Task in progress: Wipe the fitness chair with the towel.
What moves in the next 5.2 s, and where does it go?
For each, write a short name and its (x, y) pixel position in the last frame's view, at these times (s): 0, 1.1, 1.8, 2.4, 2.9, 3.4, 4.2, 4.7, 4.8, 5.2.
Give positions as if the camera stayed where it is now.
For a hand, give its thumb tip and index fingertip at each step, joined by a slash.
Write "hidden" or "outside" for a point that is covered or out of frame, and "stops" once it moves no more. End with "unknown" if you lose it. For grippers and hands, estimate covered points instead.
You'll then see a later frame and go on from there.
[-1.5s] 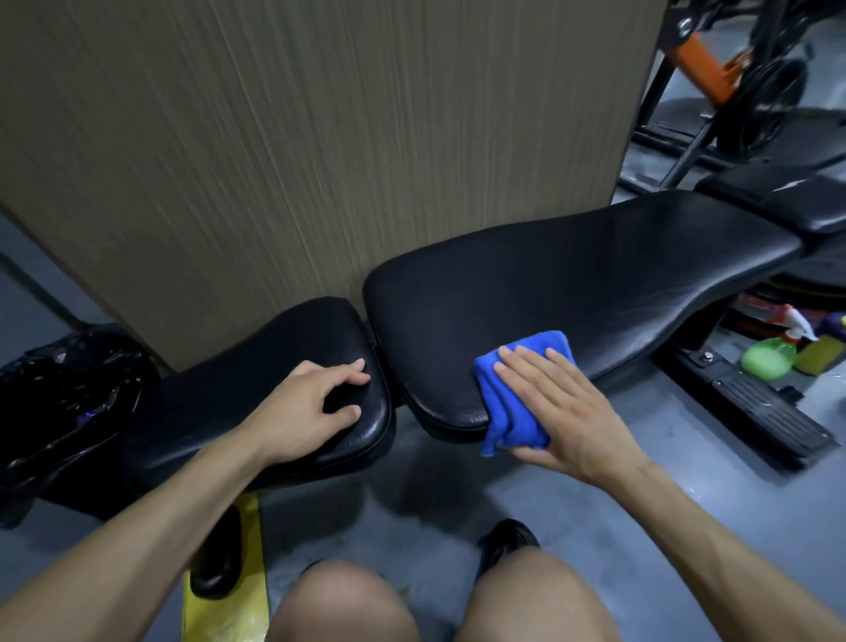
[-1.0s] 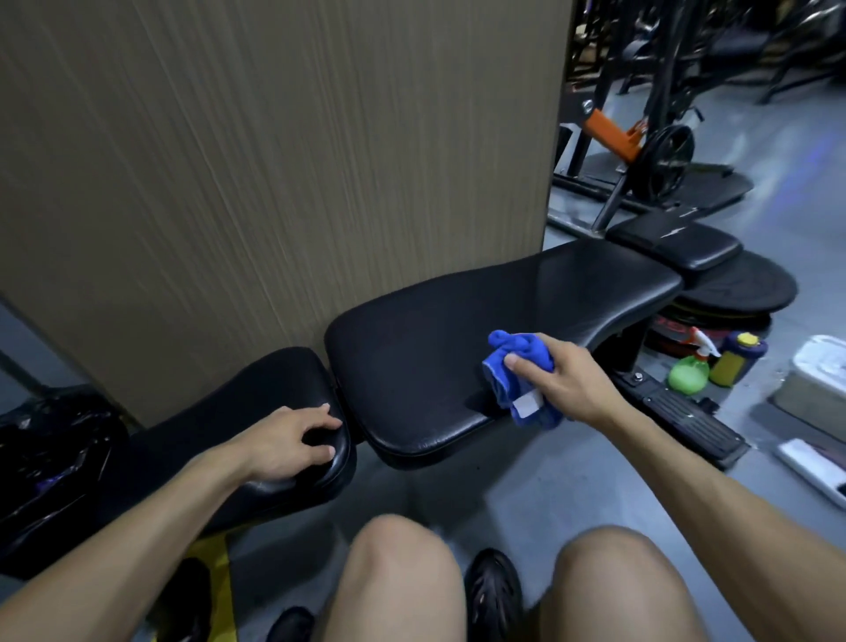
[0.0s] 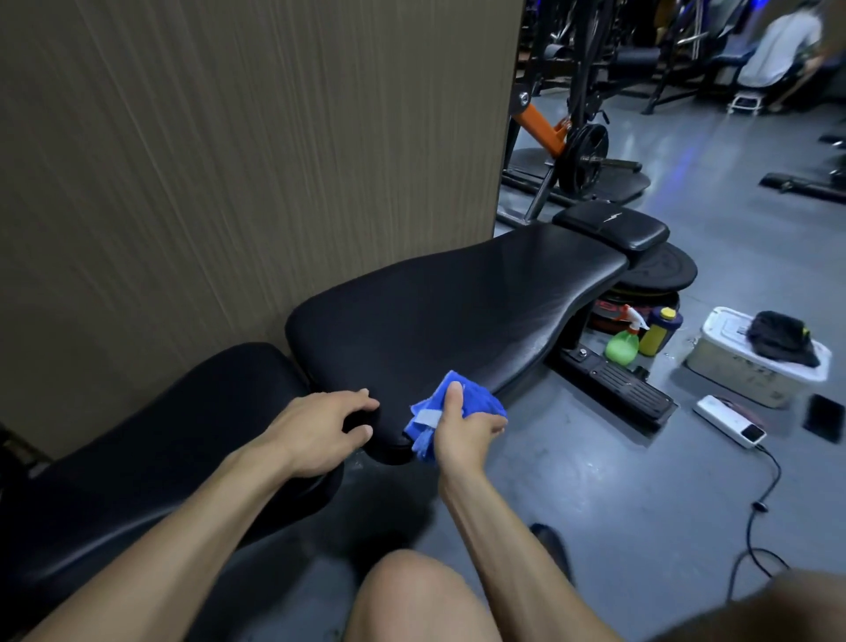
blue towel: (449, 409) (515, 370) (547, 322) (556, 321) (607, 274) (615, 254) (644, 254) (605, 228) (595, 224) (584, 211)
left hand: (370, 424)/(380, 394) (475, 336)/(493, 320) (505, 309)/(518, 298) (526, 284)/(534, 280) (536, 274)/(546, 275) (535, 273)/(548, 270) (560, 247)/(569, 244) (562, 243)/(569, 247) (560, 244)/(568, 246) (557, 249)/(568, 247)
right hand: (456, 381)/(484, 412) (513, 348)/(542, 361) (546, 300)/(566, 324) (559, 298)/(594, 310) (611, 256)/(641, 271) (606, 249)/(627, 231) (638, 253)/(636, 245) (613, 234)/(616, 224) (604, 229)/(606, 220) (551, 215)/(547, 207)

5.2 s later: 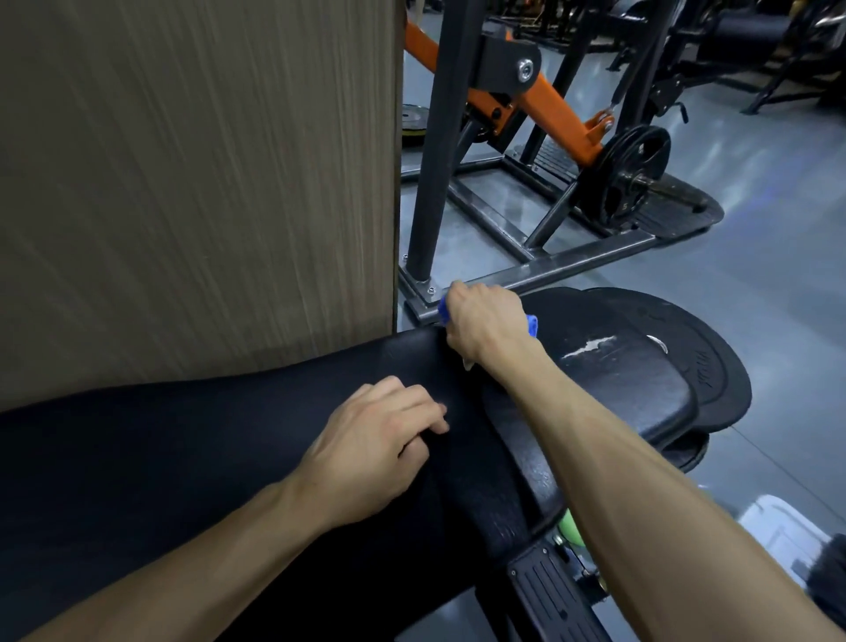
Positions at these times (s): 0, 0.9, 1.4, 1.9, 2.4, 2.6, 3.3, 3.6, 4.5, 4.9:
blue towel: (529, 326) (736, 510) (685, 408) (673, 386) (564, 287) (608, 312) (469, 323) (466, 303) (461, 392) (432, 343)
left hand: (410, 435)/(441, 431) (434, 443)/(470, 423) (431, 440)/(470, 419) (433, 440)/(472, 417) (432, 442)/(474, 414) (428, 444)/(472, 415) (427, 438)/(468, 410) (429, 438)/(464, 407) (163, 546)/(203, 481) (172, 526)/(204, 469)
right hand: (462, 319)/(463, 299) (791, 505)/(798, 487) (678, 393)/(738, 391) (663, 365)/(681, 357) (549, 281)/(575, 286) (584, 295)/(603, 320) (444, 304)/(466, 311) (445, 297)/(461, 320) (420, 419)/(430, 357) (401, 342)/(412, 327)

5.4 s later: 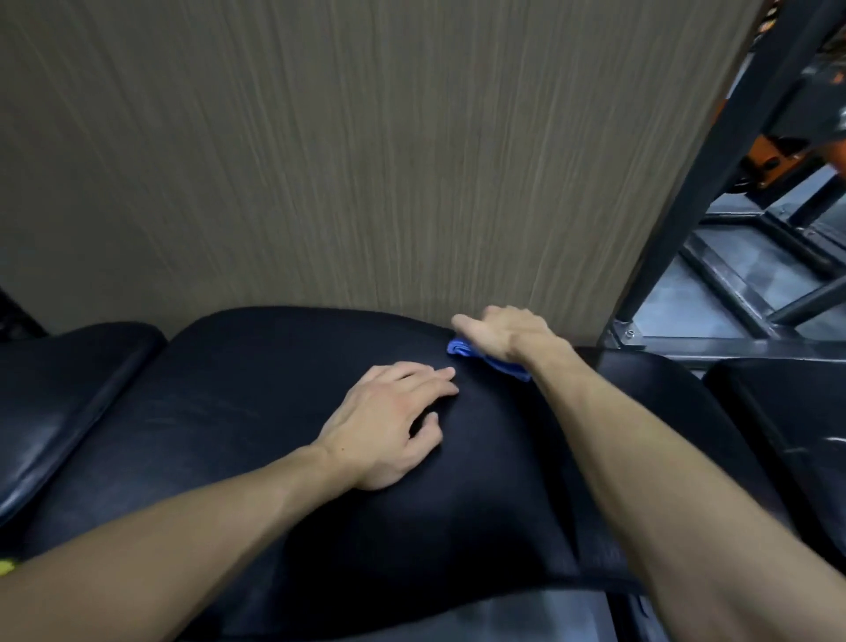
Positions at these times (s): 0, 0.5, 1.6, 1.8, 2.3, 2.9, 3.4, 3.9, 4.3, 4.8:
blue towel: (482, 357) (549, 348) (370, 321) (454, 339) (270, 308) (140, 330) (84, 332) outside outside outside
left hand: (435, 413)/(456, 386) (427, 421)/(448, 395) (194, 398)/(227, 371) (174, 406)/(211, 376) (133, 373)/(168, 368) (20, 380)/(62, 377) outside outside outside outside
right hand: (457, 321)/(477, 337) (546, 334)/(562, 356) (346, 308)/(390, 320) (415, 305)/(467, 331) (243, 284)/(283, 312) (119, 323)/(163, 337) (47, 313)/(113, 317) outside outside outside

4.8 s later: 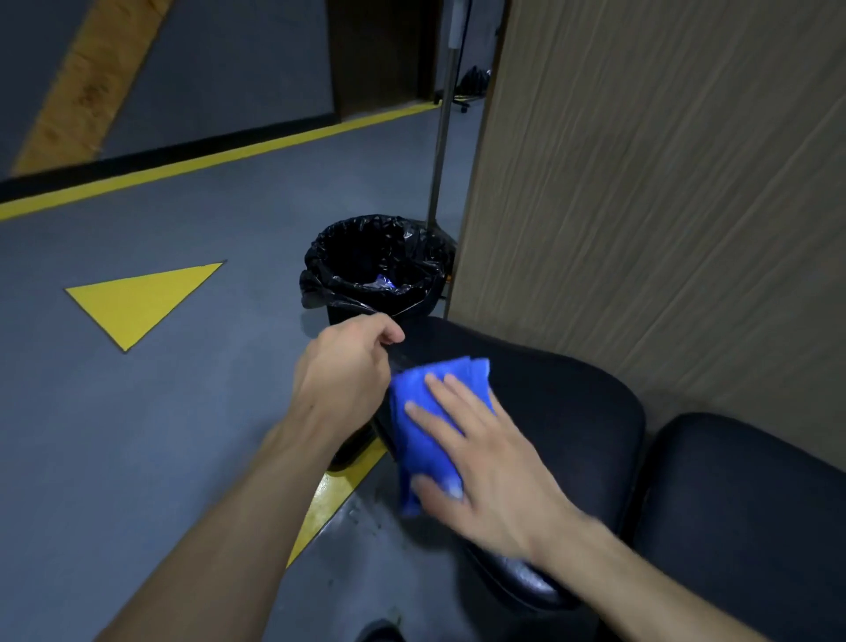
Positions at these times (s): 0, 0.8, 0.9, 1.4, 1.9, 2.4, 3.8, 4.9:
blue towel: (436, 417) (599, 372) (597, 379) (614, 410) (554, 519) outside outside outside
left hand: (366, 345)/(398, 334) (440, 349)/(473, 347) (445, 351)/(478, 350) (471, 360)/(508, 367) (497, 384)/(536, 393) (597, 431)/(640, 445) (678, 456)/(714, 477) outside
right hand: (414, 478)/(412, 407) (594, 375)/(599, 349) (594, 385)/(610, 358) (595, 429)/(604, 382) (585, 615)/(524, 524) outside outside outside

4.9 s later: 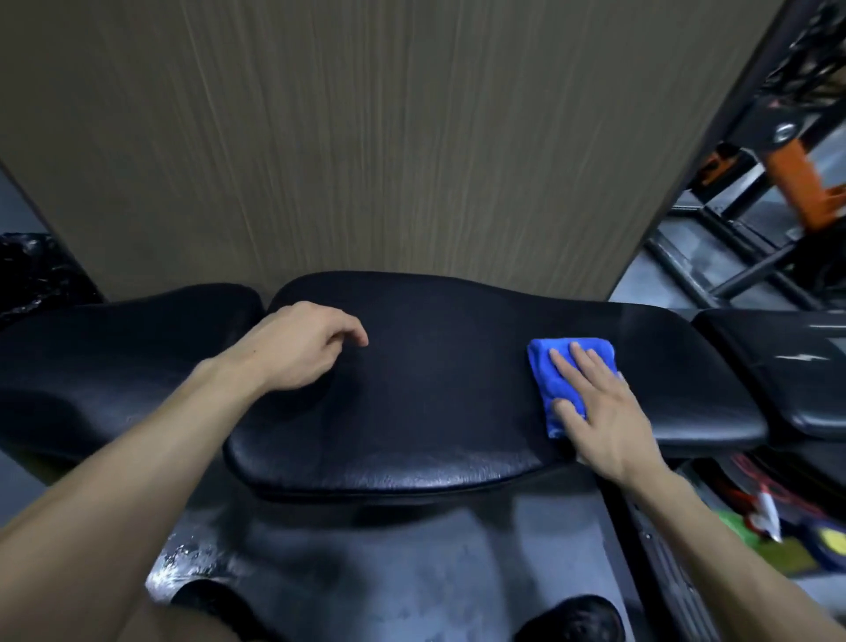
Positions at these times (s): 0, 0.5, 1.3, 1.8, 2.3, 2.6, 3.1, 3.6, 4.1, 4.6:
blue towel: (568, 375) (583, 349) (506, 308) (675, 384) (738, 387) (601, 342) (686, 320) outside outside (734, 323)
left hand: (334, 337)/(362, 343) (375, 326)/(403, 333) (342, 295)/(373, 301) (439, 331)/(471, 342) (487, 347)/(521, 361) (510, 344)/(539, 357) (524, 345)/(553, 348) (602, 371)/(633, 368) (679, 380)/(686, 366) (687, 379)/(688, 372)
right hand: (559, 400)/(555, 359) (558, 360)/(571, 331) (485, 327)/(491, 301) (651, 400)/(655, 365) (729, 400)/(728, 367) (569, 375)/(575, 325) (688, 337)/(676, 302) outside outside (725, 351)/(701, 318)

